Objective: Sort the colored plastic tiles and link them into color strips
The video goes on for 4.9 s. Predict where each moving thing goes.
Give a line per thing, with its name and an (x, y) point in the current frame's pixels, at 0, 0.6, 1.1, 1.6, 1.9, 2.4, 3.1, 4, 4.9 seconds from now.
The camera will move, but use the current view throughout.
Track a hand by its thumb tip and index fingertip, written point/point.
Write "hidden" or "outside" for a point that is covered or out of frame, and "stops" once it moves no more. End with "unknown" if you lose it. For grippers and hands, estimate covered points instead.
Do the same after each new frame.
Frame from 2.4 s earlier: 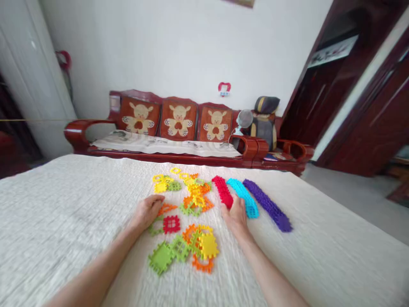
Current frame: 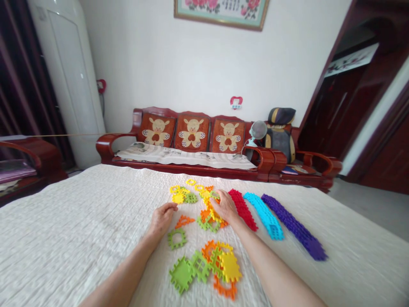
orange square frame tile: (225, 287) (225, 287) (225, 287) (225, 287) (225, 287) (225, 287) (224, 282) hidden (215, 299)
green square window tile: (201, 266) (201, 266) (201, 266) (201, 266) (201, 266) (201, 266) (199, 269) (195, 265) (194, 271)
left hand: (173, 209)/(177, 207) (167, 207)/(170, 203) (166, 207)/(170, 203) (166, 208)/(171, 203) (167, 207)/(171, 202) (167, 207)/(172, 202) (185, 263)/(179, 233) (198, 289)/(189, 245) (194, 293)/(189, 249)
right hand: (213, 199)/(214, 192) (205, 196)/(203, 199) (196, 187)/(197, 191) (186, 184)/(187, 185) (198, 183)/(197, 186) unknown

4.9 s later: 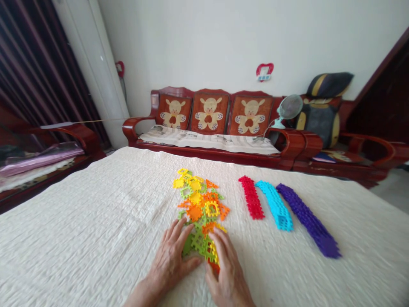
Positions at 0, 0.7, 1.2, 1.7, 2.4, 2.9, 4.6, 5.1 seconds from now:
orange square frame tile: (213, 265) hidden hidden hidden hidden (205, 250) (204, 284) (204, 284)
solid yellow square tile: hidden hidden (214, 249) (212, 250) (211, 248) (215, 254) (217, 258) (217, 258)
solid green square tile: (188, 245) (188, 240) (188, 236) (185, 236) (184, 237) (186, 239) (174, 251) (174, 251)
green square window tile: (199, 241) (201, 245) (199, 242) (198, 242) (195, 241) (194, 241) (190, 256) (190, 256)
left hand: (196, 258)/(194, 225) (197, 252)/(194, 224) (194, 245)/(192, 223) (188, 247)/(191, 228) (186, 247)/(190, 231) (184, 249)/(189, 233) (199, 178)/(193, 172) (193, 191)/(190, 183)
right hand: (214, 262)/(213, 232) (213, 259)/(210, 233) (209, 256)/(210, 228) (217, 257)/(207, 229) (214, 255)/(207, 231) (214, 259)/(210, 238) (224, 220)/(219, 212) (224, 216)/(226, 206)

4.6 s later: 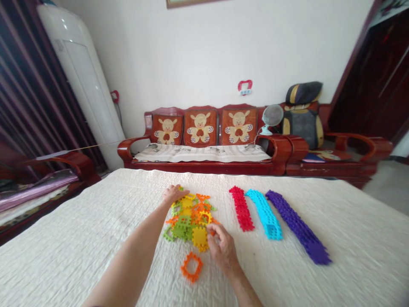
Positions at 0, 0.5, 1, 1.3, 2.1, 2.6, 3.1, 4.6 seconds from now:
orange triangle tile: (203, 198) (203, 198) (203, 198) (203, 198) (203, 198) (193, 209) (195, 212) (196, 213)
left hand: (189, 193)/(185, 188) (184, 208)/(181, 200) (179, 226)/(180, 211) (178, 227)/(177, 216) unknown
right hand: (211, 236)/(207, 228) (212, 232)/(214, 221) (208, 238)/(205, 226) (205, 238)/(201, 230) (217, 226)/(213, 222) (215, 232)/(211, 227) (216, 231)/(212, 226) (218, 228)/(213, 227)

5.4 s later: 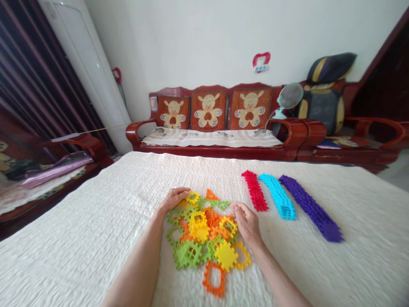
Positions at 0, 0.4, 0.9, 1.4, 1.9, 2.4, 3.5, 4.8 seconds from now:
green triangle tile: (224, 205) (224, 205) (224, 205) (218, 206) (220, 203) (223, 189) (223, 193) (223, 193)
solid yellow square tile: (226, 255) (226, 255) (226, 255) (226, 255) (226, 255) (226, 255) (224, 255) (229, 227)
left hand: (189, 193)/(190, 191) (190, 194)/(191, 192) (189, 194)/(191, 191) (189, 194)/(191, 191) (186, 191)/(189, 188) (185, 191)/(189, 188) (184, 195)/(186, 191) (193, 228)/(193, 215)
right hand: (236, 207)/(232, 204) (227, 208)/(222, 202) (229, 207)/(225, 202) (217, 207)/(216, 199) (223, 207)/(219, 203) (226, 182)/(222, 181) (228, 249)/(221, 220) (227, 230)/(230, 214)

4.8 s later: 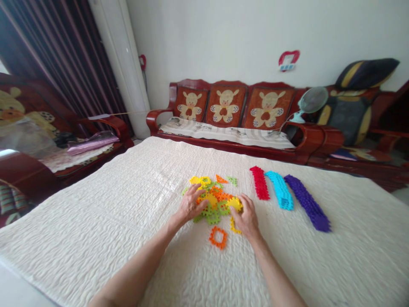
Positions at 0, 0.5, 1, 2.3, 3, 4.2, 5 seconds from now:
solid yellow square tile: (235, 204) hidden hidden (237, 207) (251, 201) (240, 206) (237, 206)
left hand: (206, 201)/(206, 192) (206, 204)/(209, 197) (207, 205)/(209, 197) (180, 185)/(182, 181) (181, 186)/(181, 182) (184, 190)/(188, 187) (207, 182)/(208, 180)
right hand: (233, 206)/(237, 195) (218, 224)/(213, 220) (218, 223)/(217, 222) (233, 210)/(236, 198) (256, 202)/(255, 196) (245, 204)/(247, 196) (243, 207)/(240, 201)

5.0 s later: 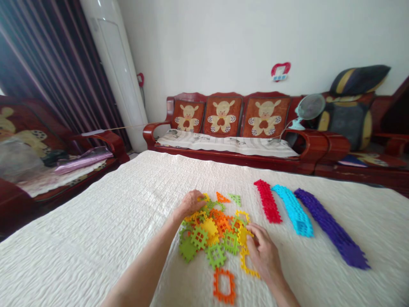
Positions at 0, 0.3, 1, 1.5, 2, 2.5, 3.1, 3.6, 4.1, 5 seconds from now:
green triangle tile: (236, 199) (236, 199) (237, 187) (236, 180) stops
left hand: (205, 203)/(206, 200) (193, 186)/(194, 188) (183, 186)/(184, 186) stops
right hand: (250, 237)/(246, 228) (249, 221)/(248, 211) (241, 188)/(241, 184) (240, 182)/(239, 181) (231, 191)/(228, 188) (235, 215)/(231, 211) (237, 215)/(234, 215) (218, 211)/(213, 212) (217, 221)/(207, 214) (221, 198)/(218, 199)

